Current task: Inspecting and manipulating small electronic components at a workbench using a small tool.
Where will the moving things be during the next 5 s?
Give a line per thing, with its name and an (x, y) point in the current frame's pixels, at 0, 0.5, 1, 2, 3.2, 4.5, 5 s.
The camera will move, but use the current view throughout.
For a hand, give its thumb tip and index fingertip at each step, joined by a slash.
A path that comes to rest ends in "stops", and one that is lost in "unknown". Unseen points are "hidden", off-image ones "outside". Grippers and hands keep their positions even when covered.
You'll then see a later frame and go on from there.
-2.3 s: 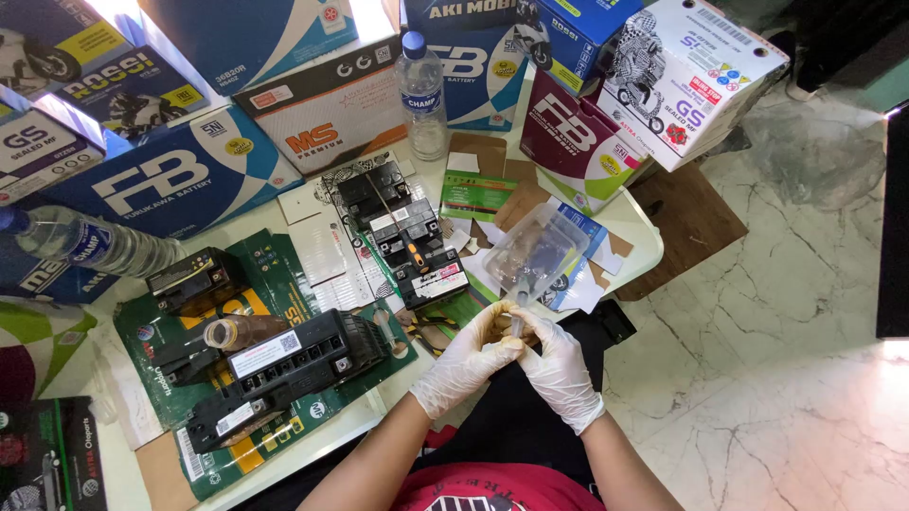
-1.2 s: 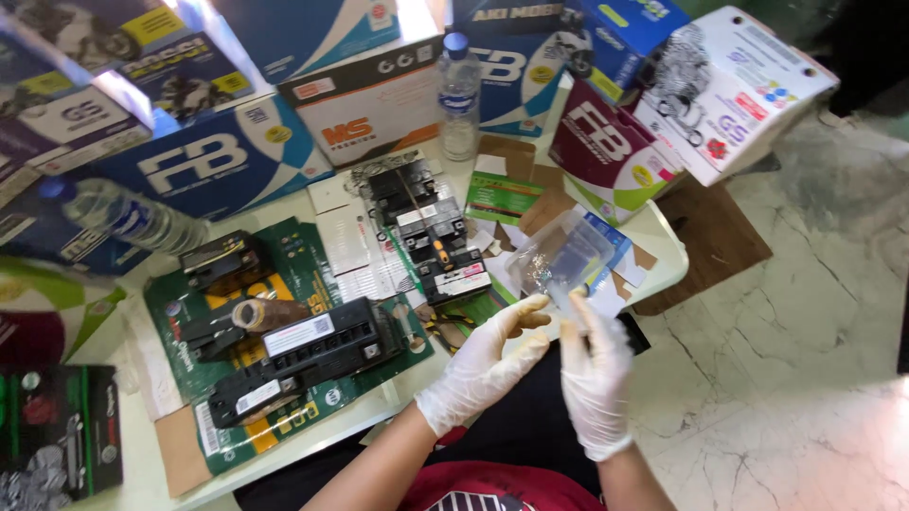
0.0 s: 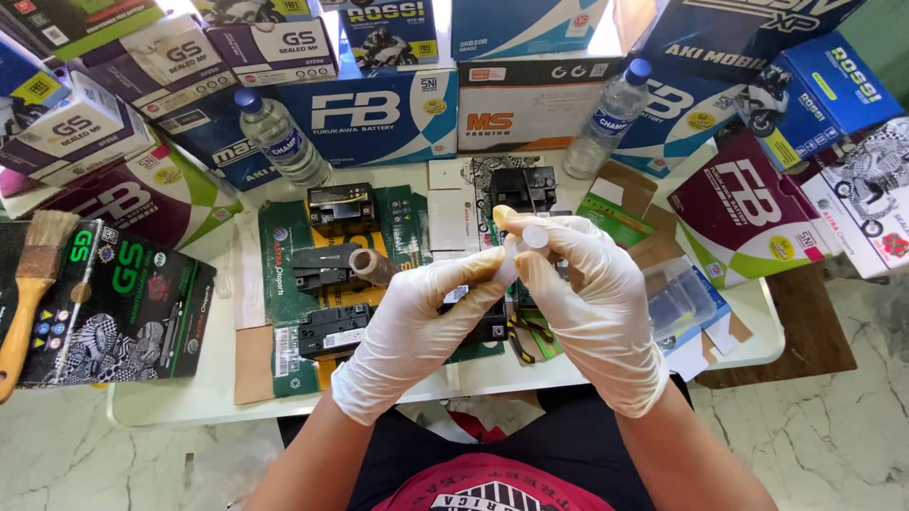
clear plastic syringe: (517, 255) (509, 262) (493, 272) (485, 277) (487, 274) stops
left hand: (506, 287)/(521, 257) (499, 293)/(510, 262) (488, 302)/(495, 278) (489, 300)/(495, 287) (488, 303)/(495, 274) stops
right hand: (520, 256)/(516, 230) (513, 265)/(505, 241) (492, 275)/(482, 256) (485, 275)/(465, 262) (487, 278)/(473, 259) (492, 275)/(479, 242) (491, 270)/(478, 242)

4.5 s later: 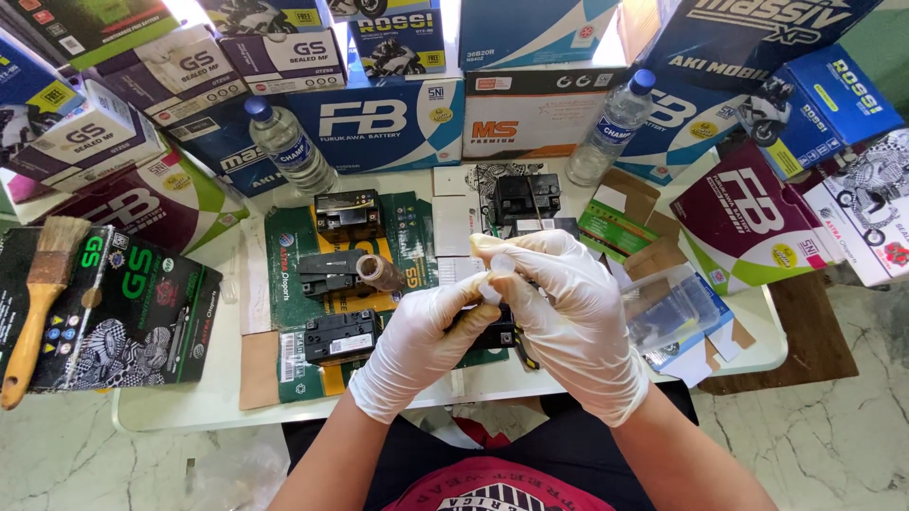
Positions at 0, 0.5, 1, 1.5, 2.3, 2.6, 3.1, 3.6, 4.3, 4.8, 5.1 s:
clear plastic syringe: (496, 277) (495, 276) (497, 277) (500, 280) (501, 276) (501, 275) (502, 275) (503, 274) (508, 284) (523, 353) (602, 411)
left hand: (493, 310)/(498, 276) (493, 307)/(503, 278) (498, 294)/(506, 256) (507, 291)/(513, 281) (505, 294)/(513, 272) (506, 293)/(516, 263) (505, 297)/(515, 263) (505, 296)/(518, 262) (511, 300)/(520, 284) (530, 344)/(543, 331) (618, 418)/(636, 413)
right hand: (498, 280)/(485, 248) (497, 276)/(484, 248) (498, 278)/(483, 258) (501, 289)/(487, 267) (504, 285)/(485, 263) (502, 284)/(488, 265) (505, 282)/(491, 263) (502, 282)/(488, 261) (507, 283)/(484, 257) (631, 415)/(605, 289) (657, 431)/(583, 372)

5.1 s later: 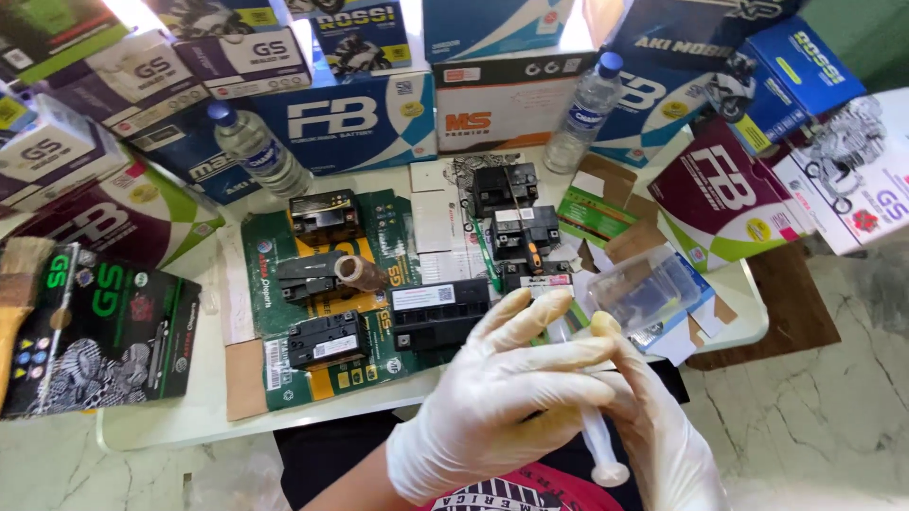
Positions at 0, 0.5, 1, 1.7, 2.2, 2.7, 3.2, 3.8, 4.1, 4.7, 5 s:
clear plastic syringe: (582, 393) (507, 387) (345, 382) (335, 349) (339, 341) (338, 337) (339, 332) (342, 326) stops
left hand: (591, 399)/(608, 393) (527, 451)/(538, 445) (305, 452)/(324, 373) (325, 421)/(322, 335) (330, 392)/(337, 330) (325, 386)/(335, 330) (327, 377)/(335, 328) (336, 368)/(340, 327) stops
right hand: (641, 410)/(566, 357) (523, 427)/(495, 422) (332, 463)/(319, 384) (319, 404)/(321, 348) (323, 386)/(326, 341) (323, 386)/(325, 342) (329, 375)/(327, 342) (332, 369)/(329, 336) stops

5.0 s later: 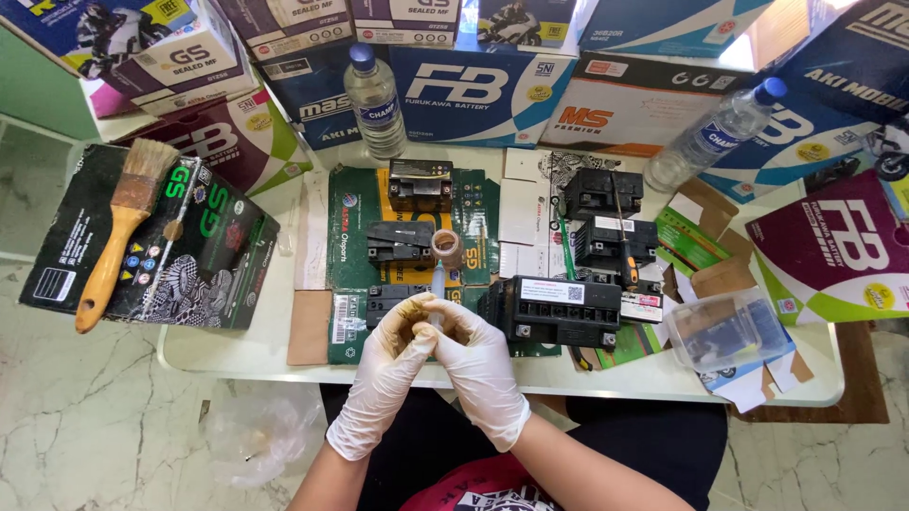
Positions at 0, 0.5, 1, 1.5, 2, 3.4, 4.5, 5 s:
clear plastic syringe: (436, 292) (517, 347) (665, 295) (657, 285) (648, 278) (628, 268) (633, 268) (637, 266)
left hand: (433, 334)/(432, 298) (501, 370)/(495, 326) (630, 319)/(644, 287) (631, 304)/(643, 287) (621, 300)/(627, 288) (609, 296)/(617, 276) (613, 300)/(618, 290) (615, 300)/(616, 295)
right hand: (419, 333)/(422, 302) (524, 378)/(527, 327) (692, 305)/(694, 242) (677, 286)/(684, 233) (656, 279)/(657, 236) (659, 268)/(635, 232) (664, 271)/(643, 235) (666, 270)/(648, 230)

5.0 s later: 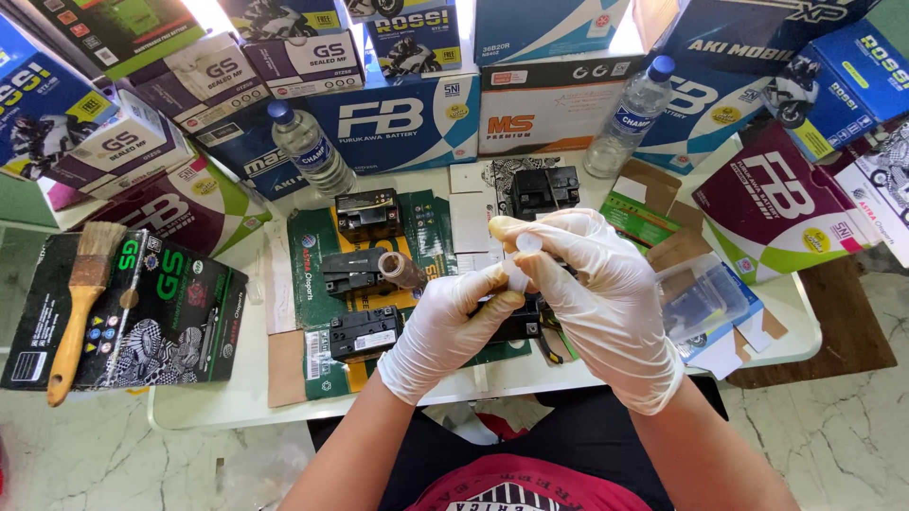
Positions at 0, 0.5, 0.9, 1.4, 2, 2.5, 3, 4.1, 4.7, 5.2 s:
left hand: (520, 294)/(523, 289) (521, 293)/(524, 271) (510, 281)/(519, 240) (524, 280)/(526, 241) (526, 280)/(526, 249) (525, 278)/(525, 252) (525, 281)/(523, 258) (526, 284)/(528, 262) (527, 281)/(536, 259) (528, 286)/(533, 270)
right hand: (523, 259)/(508, 226) (514, 259)/(501, 223) (522, 256)/(507, 241) (521, 256)/(508, 234) (520, 254)/(510, 232) (519, 254)/(512, 227) (522, 254)/(512, 231) (522, 248)/(513, 230) (529, 241)/(521, 221) (527, 235)/(525, 206)

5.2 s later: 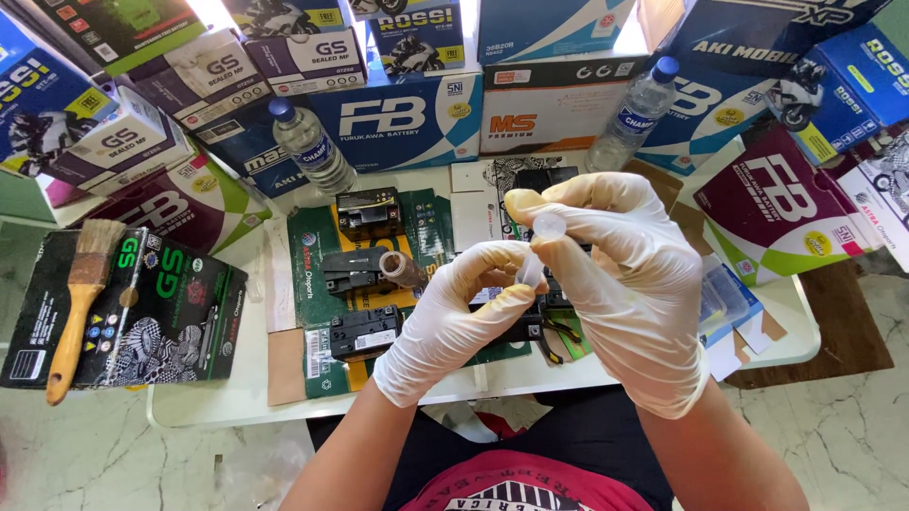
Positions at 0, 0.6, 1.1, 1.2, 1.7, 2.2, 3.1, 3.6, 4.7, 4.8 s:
clear plastic syringe: (535, 255) (554, 266) (666, 403) (697, 403) (680, 368) (667, 361) (658, 365) (658, 360) (665, 352) (669, 352)
left hand: (534, 287)/(538, 272) (543, 293)/(548, 284) (666, 378)/(691, 359) (685, 378)/(704, 363) (654, 360)/(679, 346) (668, 396)/(670, 332) (679, 394)/(670, 351) (673, 386)/(662, 350) (663, 374)/(657, 349) (671, 376)/(667, 347)
right hand: (535, 236)/(533, 206) (554, 245)/(551, 213) (735, 419)/(694, 311) (715, 469)/(703, 325) (666, 408)/(676, 337) (636, 381)/(662, 338) (632, 387)/(649, 346) (635, 385)/(645, 351) (647, 373)/(652, 349) (650, 374)/(661, 349)

